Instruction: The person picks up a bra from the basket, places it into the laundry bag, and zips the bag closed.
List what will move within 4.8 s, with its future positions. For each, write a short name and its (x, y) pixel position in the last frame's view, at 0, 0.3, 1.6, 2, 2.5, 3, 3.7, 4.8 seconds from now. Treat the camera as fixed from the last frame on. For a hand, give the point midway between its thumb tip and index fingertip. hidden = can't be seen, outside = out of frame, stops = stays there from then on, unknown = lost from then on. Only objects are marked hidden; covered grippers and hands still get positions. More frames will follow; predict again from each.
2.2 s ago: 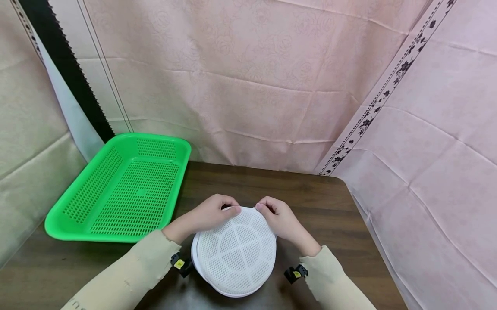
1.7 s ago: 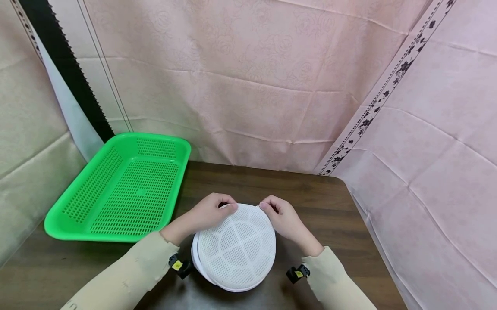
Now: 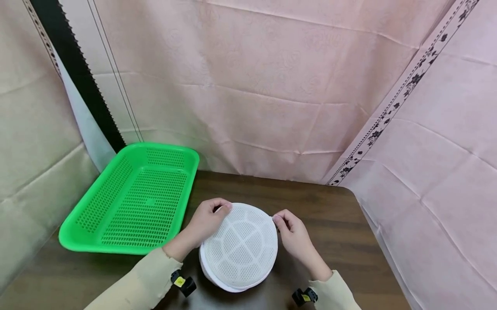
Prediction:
left hand: (231, 208) (225, 206) (242, 216) (240, 216) (237, 214) (233, 209) unknown

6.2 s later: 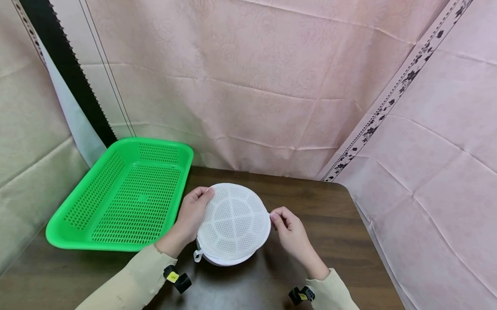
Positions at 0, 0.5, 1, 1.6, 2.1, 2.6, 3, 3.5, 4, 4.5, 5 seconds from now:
round white mesh laundry bag: (233, 224) (231, 220) (237, 223) (242, 230) (240, 236) (237, 236) (235, 232) (234, 230) (233, 228) (232, 224) (231, 222)
left hand: (212, 191) (208, 190) (214, 194) (226, 204) (229, 206) (226, 203) (223, 200) (220, 198) (216, 196) (213, 195) (210, 192)
right hand: (268, 218) (267, 220) (273, 213) (272, 206) (267, 208) (268, 213) (270, 215) (270, 216) (270, 217) stops

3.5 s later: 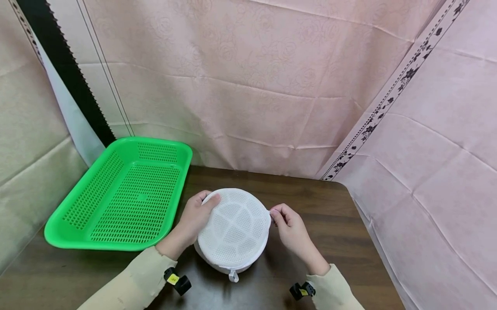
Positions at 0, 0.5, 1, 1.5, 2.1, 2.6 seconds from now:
round white mesh laundry bag: (233, 229) (232, 227) (231, 223) (230, 221) (228, 217) (222, 212)
left hand: (219, 198) (215, 196) (211, 194) (209, 191) (205, 190) (197, 187)
right hand: (269, 215) (268, 216) (267, 216) (266, 218) (264, 221) (258, 226)

